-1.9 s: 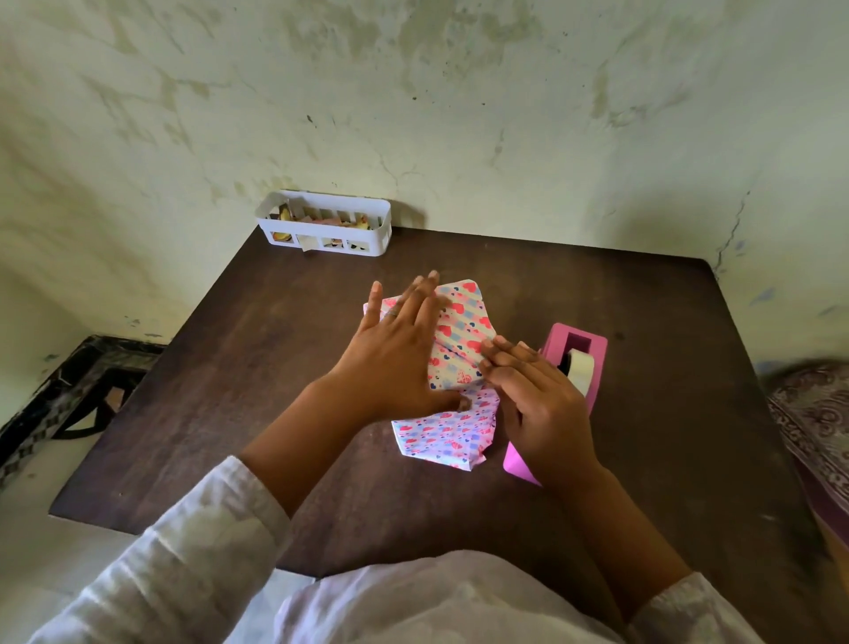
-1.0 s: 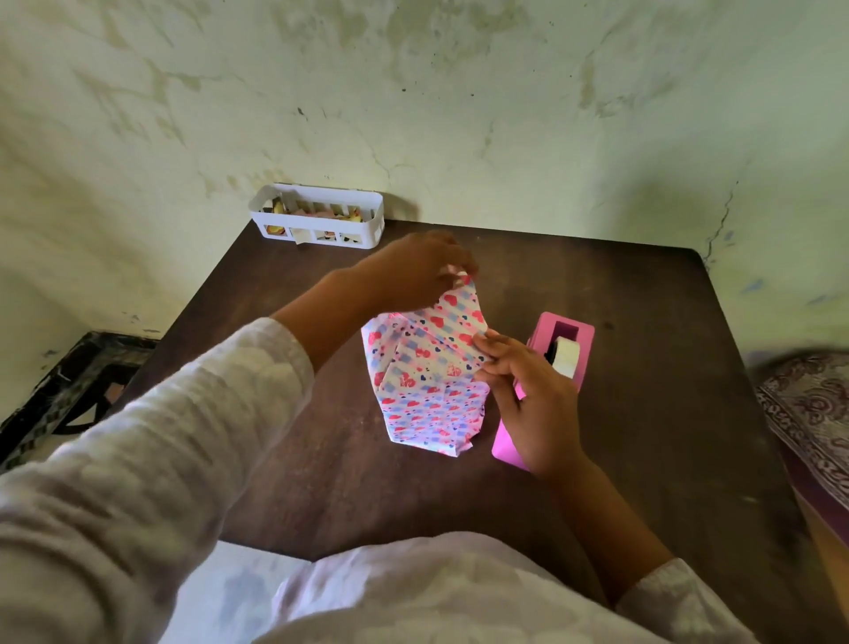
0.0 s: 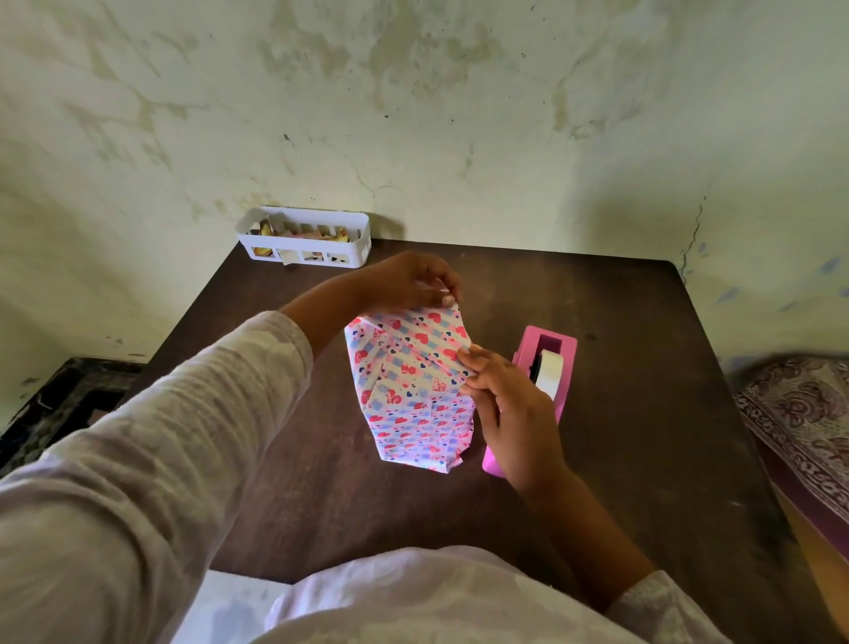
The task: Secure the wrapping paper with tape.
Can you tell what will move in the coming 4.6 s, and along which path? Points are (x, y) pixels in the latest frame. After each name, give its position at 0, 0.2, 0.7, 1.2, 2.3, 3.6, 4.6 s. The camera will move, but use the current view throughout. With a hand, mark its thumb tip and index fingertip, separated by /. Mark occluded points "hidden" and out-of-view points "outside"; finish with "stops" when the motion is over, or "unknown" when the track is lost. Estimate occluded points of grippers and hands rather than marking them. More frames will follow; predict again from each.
pink tape dispenser: (536, 393) (536, 393) (536, 393) (536, 393) (536, 393) (532, 372) (538, 376)
left hand: (451, 299)/(457, 298) (453, 297)/(457, 301) (461, 301)/(459, 294) (468, 297)/(466, 257) (424, 393)/(447, 327) (412, 392)/(451, 334) (423, 398)/(453, 332)
right hand: (460, 382)/(468, 364) (457, 387)/(467, 365) (455, 399)/(466, 373) (462, 385)/(467, 365) (448, 400)/(454, 370) (535, 420)/(543, 392) (567, 408)/(564, 412)

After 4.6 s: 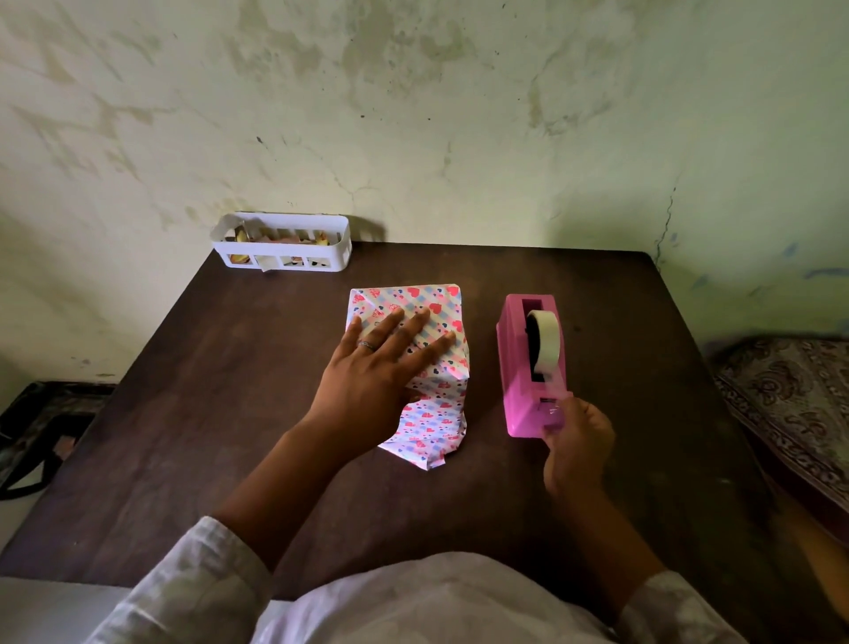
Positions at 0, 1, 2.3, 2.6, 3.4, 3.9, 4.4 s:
piece of clear tape: hidden hidden (485, 350) (487, 351) (469, 361) hidden hidden
left hand: (417, 397)/(446, 328) (417, 396)/(445, 328) (414, 396)/(443, 350) (416, 396)/(448, 348) (422, 394)/(447, 353) stops
right hand: (561, 398)/(559, 402) (565, 409)/(563, 408) (484, 358)/(487, 326) (487, 354)/(491, 325) (465, 355)/(486, 335) (474, 396)/(496, 384) (465, 385)/(475, 359)

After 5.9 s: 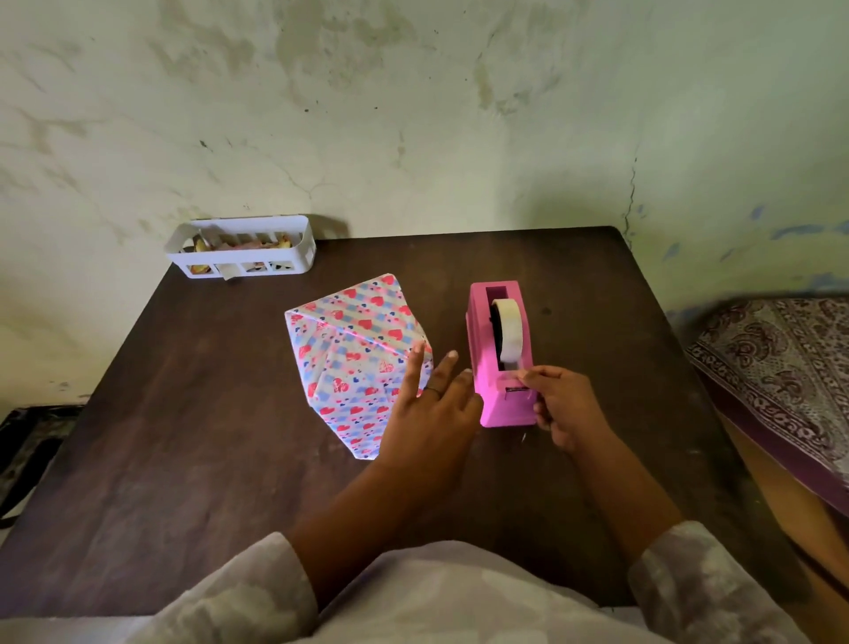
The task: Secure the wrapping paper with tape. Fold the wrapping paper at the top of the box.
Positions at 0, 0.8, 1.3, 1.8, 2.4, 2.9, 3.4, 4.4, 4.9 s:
box wrapped in heart-patterned paper: (361, 364) (361, 364) (361, 364) (361, 364) (361, 364) (368, 387) (373, 390) (373, 385) (361, 342)
piece of clear tape: hidden hidden (523, 399) (557, 424) (451, 330) (354, 325) hidden hidden hidden
left hand: (457, 464)/(461, 416) (511, 394)/(498, 376) (509, 395)/(500, 379) (507, 393)/(502, 376) (393, 318)/(401, 293) (334, 321)/(315, 309) (324, 335)/(316, 317) (316, 343)/(288, 340) (300, 386)/(292, 366)
right hand: (519, 372)/(517, 375) (522, 379)/(521, 380) (526, 403)/(518, 408) (560, 420)/(560, 430) (461, 329)/(474, 283) (357, 319)/(356, 275) (357, 341)/(354, 295) (423, 335)/(430, 340) (358, 389)/(357, 320)

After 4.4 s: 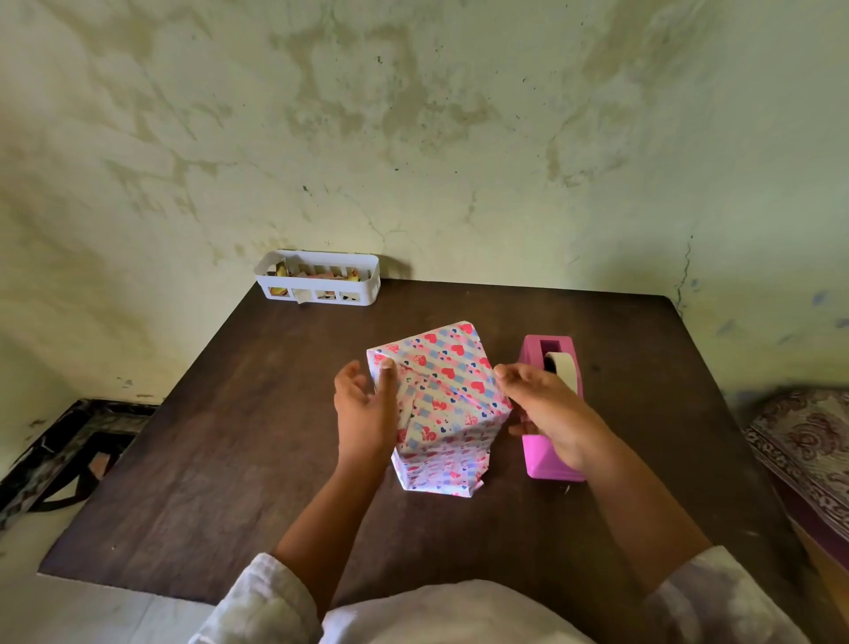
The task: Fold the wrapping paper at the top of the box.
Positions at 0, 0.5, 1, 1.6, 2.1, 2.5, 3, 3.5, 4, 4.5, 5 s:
box wrapped in heart-patterned paper: (439, 406) (431, 367) (410, 391) (402, 406) (423, 394) (425, 408) (423, 407) (417, 403) (419, 398) (426, 401) (427, 401)
left hand: (392, 362)/(363, 358) (367, 401)/(361, 382) (361, 410)/(343, 399) (384, 449)/(346, 388) (380, 389)/(365, 361) (356, 399)/(364, 391) (375, 398)/(382, 390) (396, 384)/(385, 365) (390, 386)/(385, 375) (401, 389)/(388, 375) (403, 390)/(390, 377)
right hand: (488, 367)/(490, 374) (424, 409)/(431, 347) (407, 430)/(411, 402) (446, 432)/(454, 376) (481, 408)/(483, 362) (483, 396)/(484, 365) (476, 397)/(477, 363) (478, 362)/(477, 340) (476, 355)/(485, 353) (509, 360)/(506, 348) (497, 362)/(512, 351)

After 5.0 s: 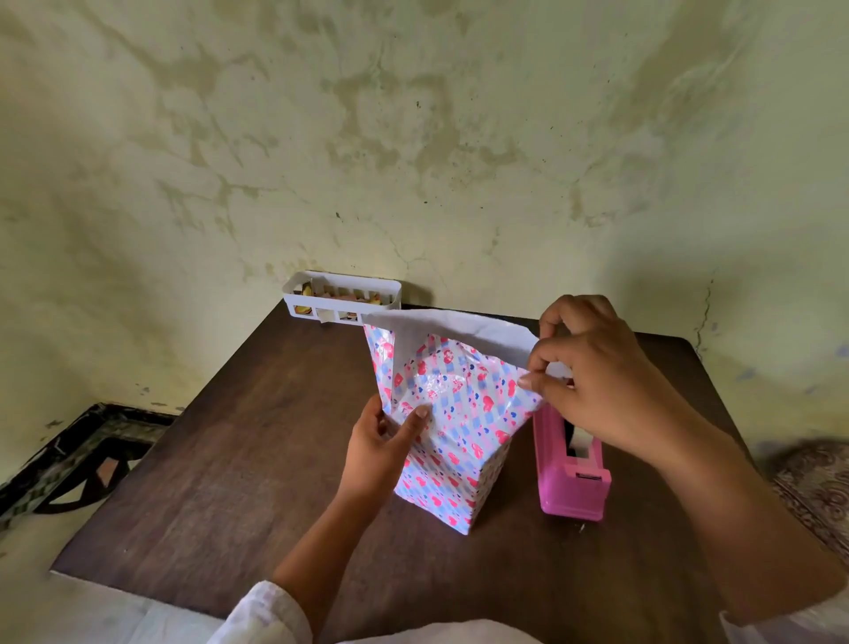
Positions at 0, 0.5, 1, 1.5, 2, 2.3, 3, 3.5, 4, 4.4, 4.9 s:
box wrapped in heart-patterned paper: (450, 422) (454, 418) (467, 408) (479, 404) (481, 403) (483, 403) (482, 403) (488, 403) stops
left hand: (425, 411)/(412, 398) (404, 382)/(412, 366) (427, 387)/(426, 368) (434, 390)/(417, 374) (447, 395)/(423, 377) (458, 397)/(430, 368) (453, 389)/(436, 359) (448, 381)/(441, 356) (450, 363)/(407, 331) (458, 462)/(450, 404) (512, 437)/(475, 379)
right hand: (520, 389)/(536, 379) (491, 378)/(500, 367) (507, 347)/(511, 357) (459, 448)/(468, 422) (443, 461)/(453, 372) (445, 467)/(452, 371) (447, 452)/(451, 358) (462, 463)/(491, 362) (459, 450)/(484, 351) (462, 451)/(488, 354) (460, 435)/(487, 349)

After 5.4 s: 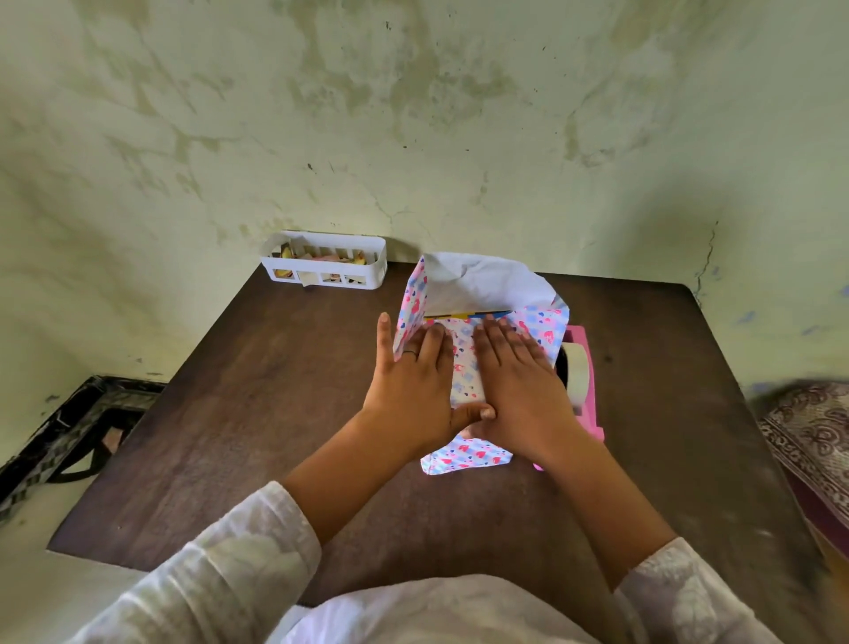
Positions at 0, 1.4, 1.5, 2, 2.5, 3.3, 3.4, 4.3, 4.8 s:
pink tape dispenser: (568, 397) (567, 402) (572, 406) (573, 407) (573, 409) (574, 410) (569, 414) stops
piece of clear tape: hidden hidden hidden hidden (601, 454) (607, 412) (607, 405) (465, 306) (467, 314)
left hand: (503, 403)/(456, 320) (530, 413)/(479, 320) (523, 414)/(479, 321) (503, 401)/(481, 320) (503, 403)/(480, 319) (507, 404)/(481, 319) (508, 401)/(484, 318) (499, 411)/(475, 327) (496, 409)/(475, 328)
right hand: (450, 407)/(474, 312) (580, 425)/(582, 424) (587, 430)/(590, 429) (603, 452)/(607, 441) (597, 456)/(593, 464) (627, 438)/(612, 441) (618, 407)/(604, 396) (480, 297)/(474, 307) (481, 308)/(485, 308)

